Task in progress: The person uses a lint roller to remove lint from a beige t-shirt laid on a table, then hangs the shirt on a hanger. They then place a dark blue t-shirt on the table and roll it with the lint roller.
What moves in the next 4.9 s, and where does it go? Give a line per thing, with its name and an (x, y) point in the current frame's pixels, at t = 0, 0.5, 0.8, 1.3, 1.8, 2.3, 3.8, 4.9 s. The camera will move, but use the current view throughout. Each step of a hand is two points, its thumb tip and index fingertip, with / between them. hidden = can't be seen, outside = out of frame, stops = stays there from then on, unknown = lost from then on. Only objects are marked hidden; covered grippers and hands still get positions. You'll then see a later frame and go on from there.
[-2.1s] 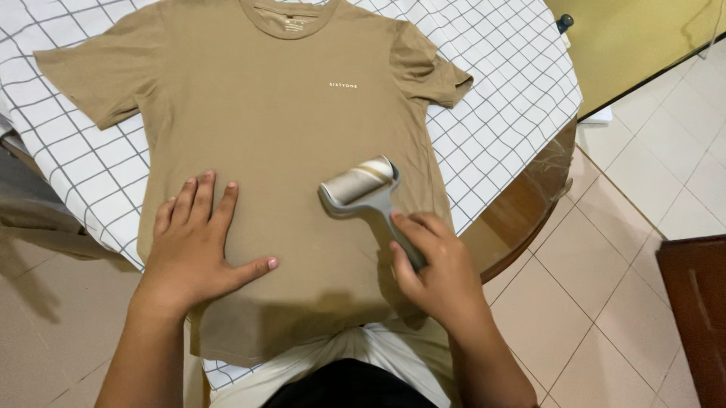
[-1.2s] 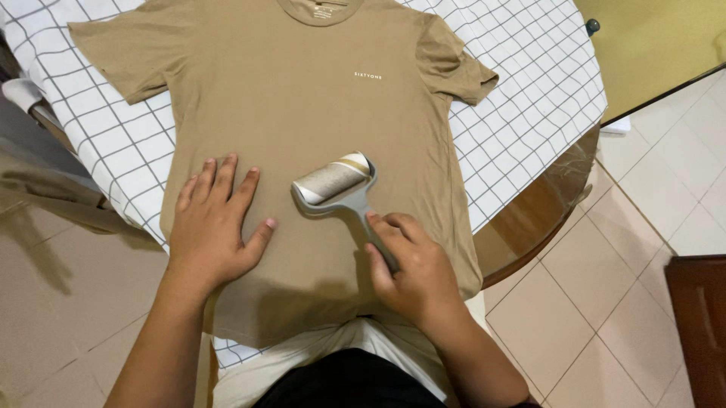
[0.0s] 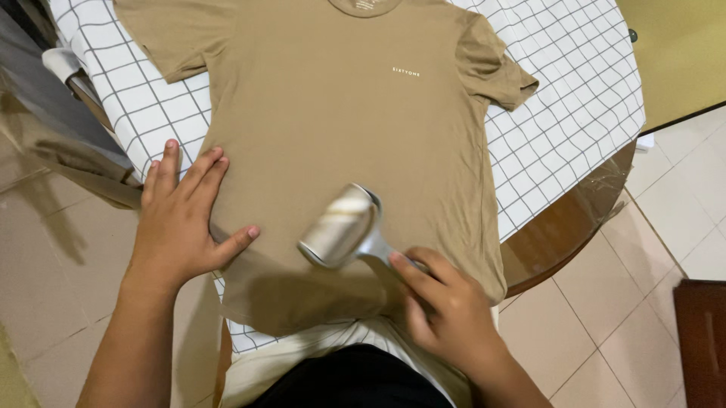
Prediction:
grey lint roller: (361, 239) (363, 248) (303, 203) (269, 170) (316, 203) (403, 263) (467, 257) (468, 203)
left hand: (256, 228)/(221, 160) (266, 255)/(254, 236) (272, 266)/(261, 247) (195, 217)/(174, 224) (205, 213)/(198, 225) (179, 211)/(174, 220) (351, 244)/(347, 197) (350, 245)/(343, 197)
right hand: (410, 289)/(394, 257) (423, 301)/(399, 264) (363, 252)/(339, 215) (323, 223)/(298, 181) (372, 254)/(347, 218) (461, 312)/(436, 274) (486, 326)/(483, 285) (463, 263)/(474, 225)

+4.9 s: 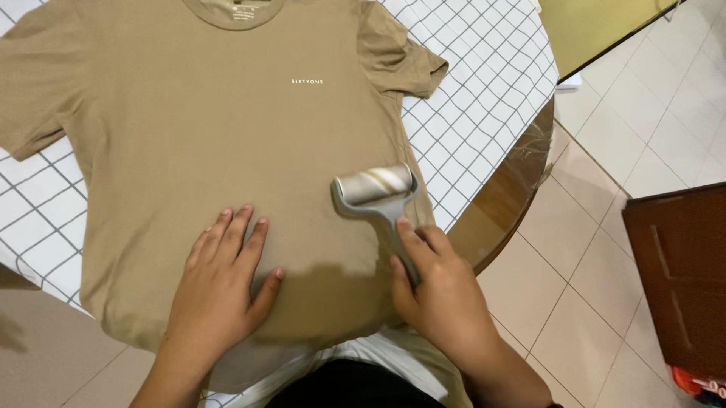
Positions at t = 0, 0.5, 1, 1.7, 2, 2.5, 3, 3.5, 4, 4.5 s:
grey lint roller: (383, 204) (381, 184) (454, 186) (462, 164) (444, 172) stops
black plastic hanger: hidden hidden hidden hidden outside outside outside outside (6, 55) (296, 72)
left hand: (278, 271)/(259, 221) (278, 274)/(262, 223) (279, 279)/(264, 227) (255, 283)/(250, 247) (143, 299)/(115, 268) outside outside outside (245, 221)/(213, 193) (233, 133)/(231, 131)
right hand: (397, 264)/(400, 222) (388, 241)/(394, 200) (459, 234)/(469, 204) (457, 216)/(481, 187) (328, 254)/(298, 212) (59, 331)/outside (46, 291)/outside (50, 279)/outside (112, 133)/(46, 27) (353, 60)/(337, 44)

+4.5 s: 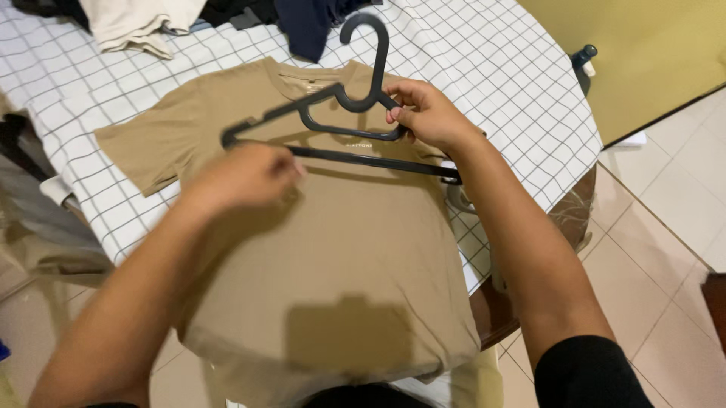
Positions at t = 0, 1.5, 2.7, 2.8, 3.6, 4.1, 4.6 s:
beige t-shirt: (329, 221) (345, 231) (361, 305) (359, 303) (377, 320) (378, 317) (376, 332)
black plastic hanger: (346, 122) (389, 108) (592, 132) (577, 119) (395, 106) (450, 122) (388, 136)
left hand: (293, 173)/(291, 171) (276, 32)/(265, 16) (320, 146)/(321, 135) (319, 150)/(318, 139) (320, 149)/(330, 124) (311, 143)/(310, 132) (330, 158)/(331, 148)
right hand: (394, 111)/(381, 98) (443, 108)/(444, 87) (666, 206)/(682, 196) (613, 185)/(625, 171) (469, 159)/(471, 149) (504, 157)/(508, 145) (438, 172)/(449, 155)

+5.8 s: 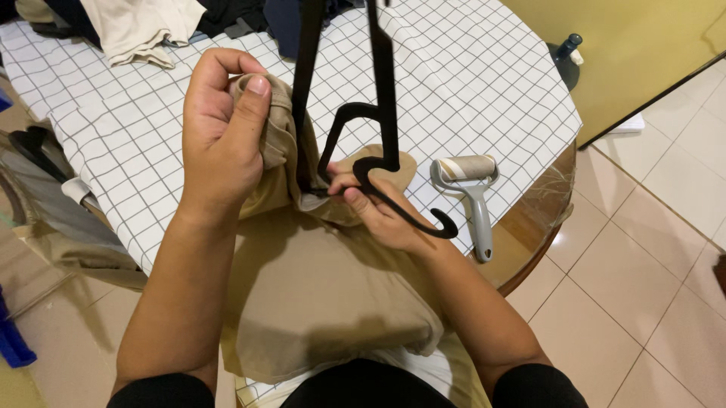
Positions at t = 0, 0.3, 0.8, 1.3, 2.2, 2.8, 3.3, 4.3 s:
beige t-shirt: (329, 249) (331, 244) (324, 231) (326, 225) (311, 226) stops
black plastic hanger: (352, 119) (348, 109) (316, 106) (333, 131) (318, 114) (338, 106) (352, 96) (366, 103)
left hand: (263, 80)/(260, 84) (249, 81)/(243, 84) (224, 101)/(223, 68) (72, 137)/(230, 130) (71, 110)/(180, 108) (151, 85)/(191, 109) (165, 97)/(205, 111) (199, 117)/(203, 111)
right hand: (347, 192)/(334, 193) (363, 182)/(353, 179) (413, 124)/(404, 112) (411, 132)/(406, 118) (401, 119)/(392, 106) (434, 99)/(436, 92) (442, 95)/(448, 86) (457, 99)/(465, 97)

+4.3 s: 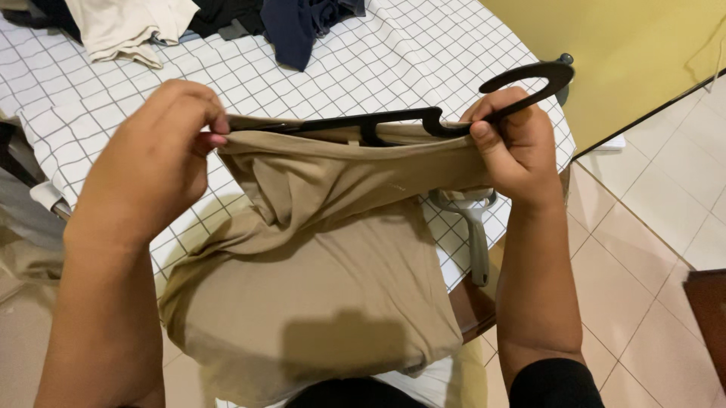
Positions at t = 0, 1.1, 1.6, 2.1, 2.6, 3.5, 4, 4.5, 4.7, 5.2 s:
beige t-shirt: (323, 249) (342, 240) (332, 223) (349, 251) (317, 230) (199, 296) outside outside hidden outside
black plastic hanger: (380, 122) (377, 102) (330, 49) (313, 45) (320, 34) (14, 128) outside hidden outside outside
left hand: (210, 134)/(216, 129) (305, 98)/(310, 73) (209, 73)/(198, 75) (177, 54)/(168, 77) (172, 62)/(142, 59) outside outside unknown
right hand: (473, 123)/(481, 121) (414, 77)/(418, 63) (447, 87)/(452, 54) (453, 96)/(452, 55) (455, 71)/(452, 57) (331, 74)/(332, 60) outside outside outside outside

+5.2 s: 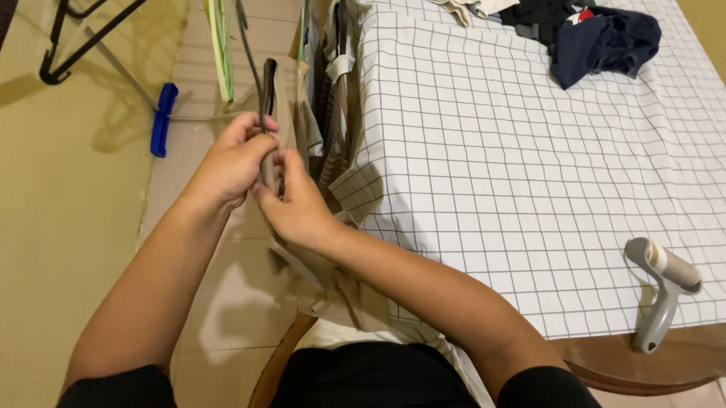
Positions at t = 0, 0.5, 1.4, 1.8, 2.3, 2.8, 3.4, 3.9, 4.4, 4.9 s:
beige t-shirt: (301, 232) (273, 124) (313, 105) (309, 101) (285, 97) (285, 97) (285, 97) hidden hidden hidden
black plastic hanger: (267, 108) (231, 36) (275, 6) (267, 4) (262, 13) (262, 13) hidden hidden hidden hidden
dark blue t-shirt: (604, 45) (604, 45) (604, 45) (604, 45) (604, 45) (604, 45) (604, 45) (604, 45) (604, 80) (659, 113)
bunch of green hangers: (220, 48) (220, 48) (220, 48) (220, 48) (209, 2) (209, 10) (276, 18) hidden hidden hidden
left hand: (271, 135)/(273, 127) (234, 58)/(239, 59) (272, 24)/(269, 25) (274, 29)/(267, 29) (244, 72)/(240, 60) (224, 104)/(214, 77) (397, 185)/(404, 144) (513, 155)/(504, 137) (541, 117)/(536, 108) (549, 208)/(549, 187)
right hand: (257, 187)/(267, 158) (313, 191)/(309, 159) (351, 197)/(344, 174) (349, 202)/(342, 177) (347, 205)/(342, 179) (349, 190)/(346, 148) (440, 193)/(451, 153) (564, 218)/(587, 189) (570, 224)/(591, 194) (554, 214)/(579, 172)

